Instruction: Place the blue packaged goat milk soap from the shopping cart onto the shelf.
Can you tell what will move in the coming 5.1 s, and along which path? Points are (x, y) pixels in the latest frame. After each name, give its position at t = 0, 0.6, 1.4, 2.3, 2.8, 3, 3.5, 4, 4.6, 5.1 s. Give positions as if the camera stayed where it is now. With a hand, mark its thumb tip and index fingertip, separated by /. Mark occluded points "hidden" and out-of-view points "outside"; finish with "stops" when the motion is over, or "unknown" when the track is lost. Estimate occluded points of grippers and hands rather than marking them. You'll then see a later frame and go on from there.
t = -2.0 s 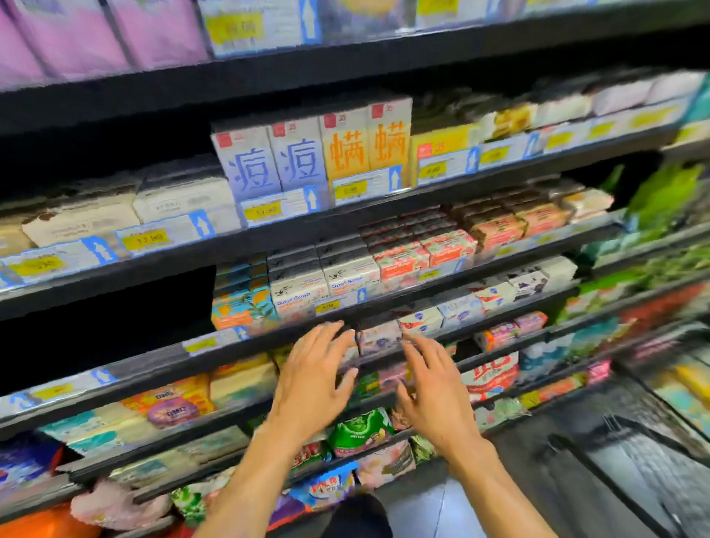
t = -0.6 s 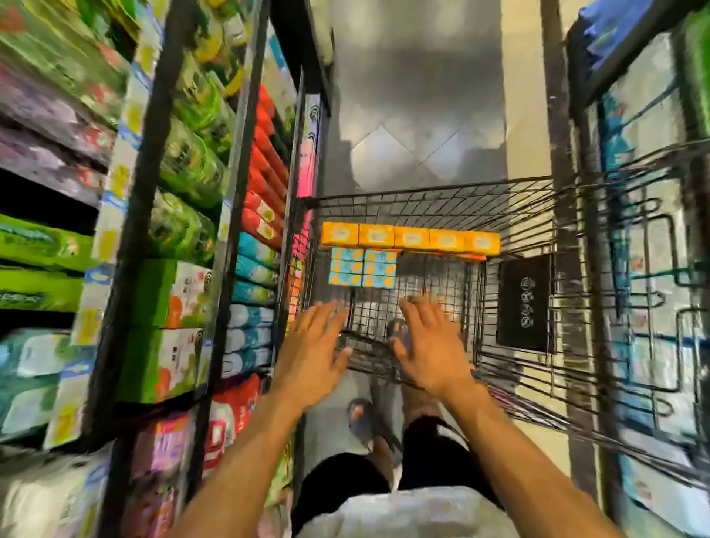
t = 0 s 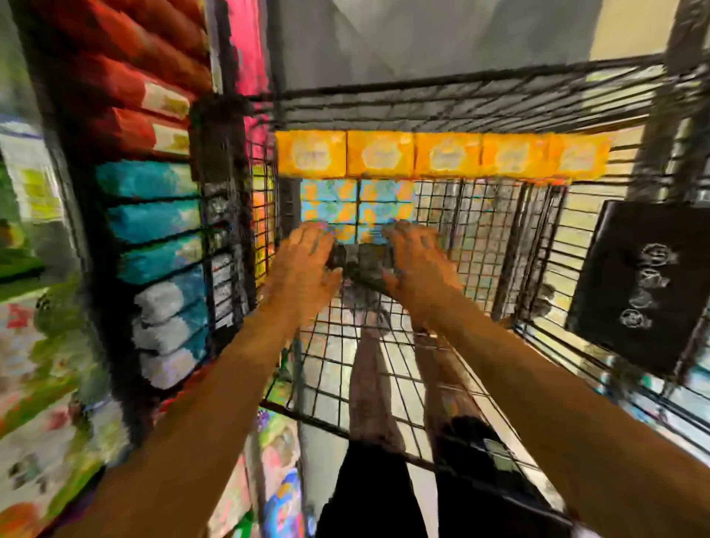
blue and orange goat soap box: (334, 233) (331, 244) outside outside outside outside outside outside outside outside
blue and orange goat soap box: (379, 234) (384, 247) outside outside outside outside outside outside outside outside
left hand: (337, 269)/(325, 241) (317, 253)/(326, 231) outside outside outside outside outside outside outside outside
right hand: (386, 273)/(388, 233) (394, 263)/(394, 236) outside outside outside outside outside outside outside outside

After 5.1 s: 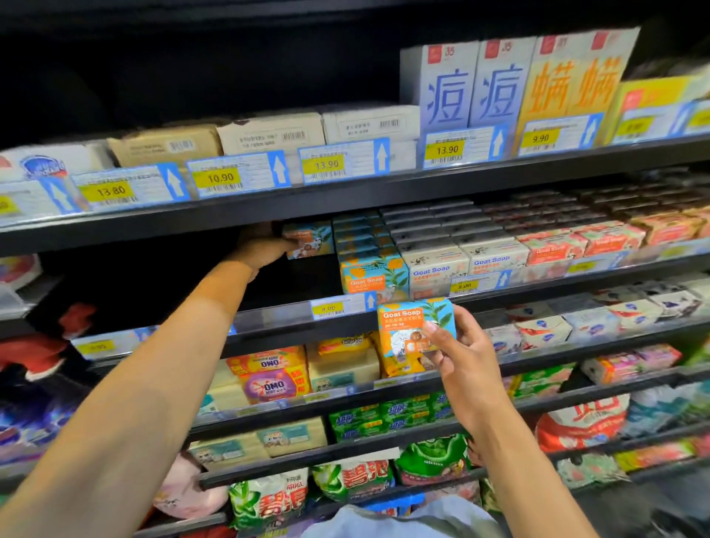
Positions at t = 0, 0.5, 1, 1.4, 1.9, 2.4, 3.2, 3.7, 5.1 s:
blue and orange goat soap box: (417, 327) (370, 295) (303, 254) (304, 254) (307, 245) stops
left hand: (303, 245)/(295, 226) (351, 307)/(351, 267) (287, 263)/(289, 232) (294, 260)/(293, 237) (297, 253)/(293, 229) (294, 255)/(294, 229) (418, 490)/(409, 416) outside outside
right hand: (424, 327)/(428, 308) (377, 297)/(389, 273) (370, 339)/(364, 313) (370, 338)/(364, 312) (373, 332)/(366, 313) (375, 331)/(367, 313) (532, 515)/(540, 444) outside outside

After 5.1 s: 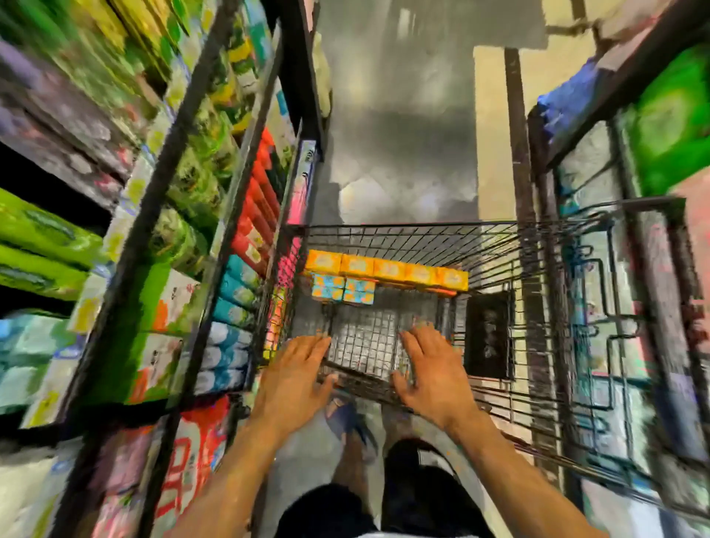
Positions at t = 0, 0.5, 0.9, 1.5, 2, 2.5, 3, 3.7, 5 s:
blue and orange goat soap box: (326, 293) (326, 293) (330, 291) (332, 297) (323, 336) (294, 503) outside hidden hidden
blue and orange goat soap box: (358, 297) (358, 297) (356, 297) (378, 301) (402, 327) (401, 374) outside outside hidden
left hand: (334, 378)/(326, 349) (339, 313)/(332, 294) (328, 304)/(331, 288) (334, 310)/(329, 293) (320, 338)/(308, 319) (294, 494)/(268, 469) outside unknown
right hand: (393, 371)/(404, 336) (365, 316)/(372, 296) (362, 312)/(363, 294) (374, 310)/(383, 300) (407, 329)/(420, 317) (410, 381)/(404, 359) outside unknown

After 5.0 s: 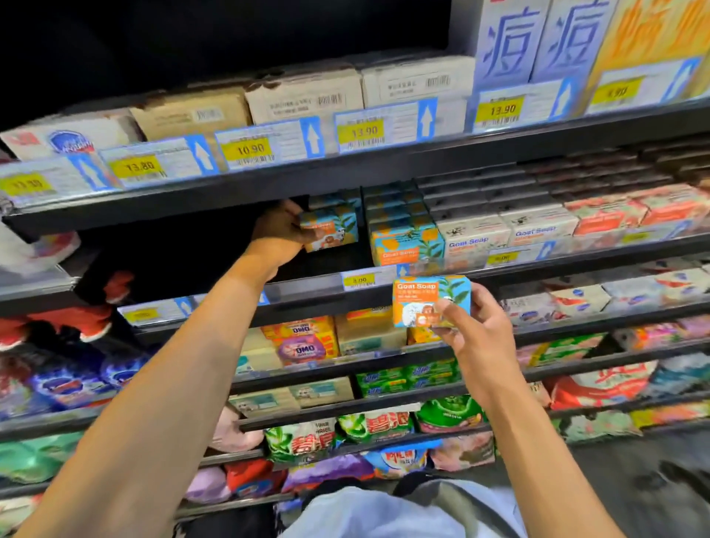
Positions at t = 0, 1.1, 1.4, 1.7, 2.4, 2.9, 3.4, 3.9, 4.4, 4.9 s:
blue and orange goat soap box: (432, 302) (401, 277) (365, 258) (324, 225) (337, 235) (338, 235) (343, 239) stops
left hand: (325, 240)/(301, 222) (364, 268)/(364, 241) (347, 269)/(344, 237) (302, 234)/(298, 206) (323, 245)/(315, 215) (318, 245)/(311, 219) (403, 436)/(396, 376) outside outside outside
right hand: (438, 302)/(444, 288) (410, 277)/(424, 249) (399, 281)/(413, 245) (379, 323)/(377, 288) (384, 315)/(378, 286) (391, 324)/(379, 291) (485, 451)/(496, 388) outside outside outside

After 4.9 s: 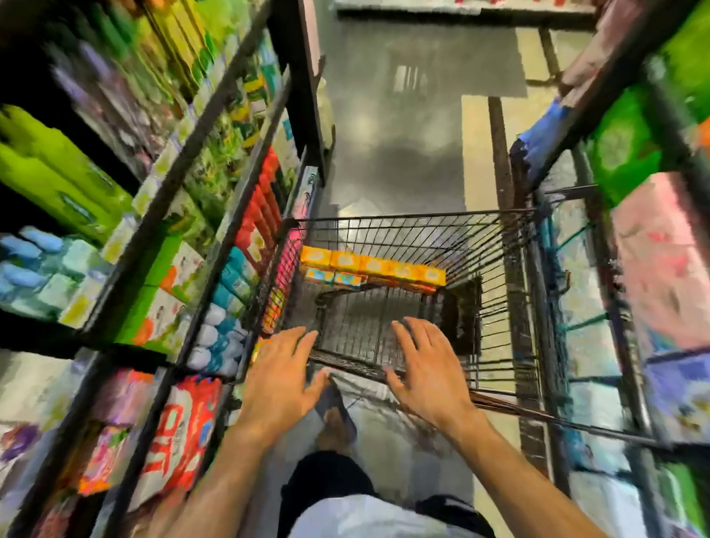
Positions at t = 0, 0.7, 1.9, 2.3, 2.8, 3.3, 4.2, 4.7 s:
blue and orange goat soap box: (319, 275) (319, 275) (310, 268) (284, 276) (163, 505) hidden hidden hidden
blue and orange goat soap box: (347, 280) (347, 280) (360, 285) (364, 271) (273, 361) outside hidden hidden
left hand: (326, 368)/(311, 337) (323, 290)/(317, 278) (313, 277)/(311, 266) (289, 279)/(277, 270) (175, 502)/(160, 486) outside unknown
right hand: (384, 367)/(398, 326) (343, 293)/(355, 280) (356, 290)/(365, 284) (366, 270)/(371, 267) (279, 361)/(267, 351) outside unknown

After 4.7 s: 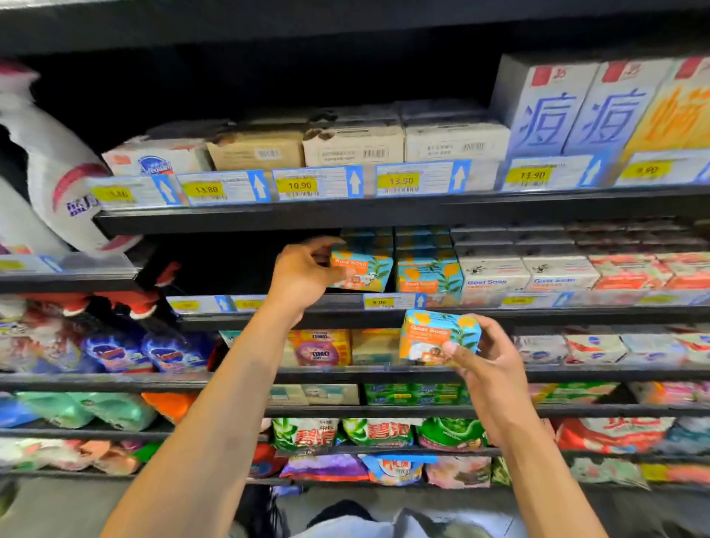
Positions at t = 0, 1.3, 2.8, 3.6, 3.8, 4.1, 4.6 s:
blue and orange goat soap box: (362, 271) (345, 261) (345, 261) hidden hidden hidden hidden
blue and orange goat soap box: (440, 337) (393, 271) (367, 277) (367, 277) hidden hidden hidden
left hand: (352, 274)/(345, 246) (320, 319)/(317, 288) (312, 333)/(314, 292) outside outside outside outside
right hand: (445, 348)/(455, 322) (395, 286)/(408, 250) (391, 312)/(395, 283) outside outside outside unknown

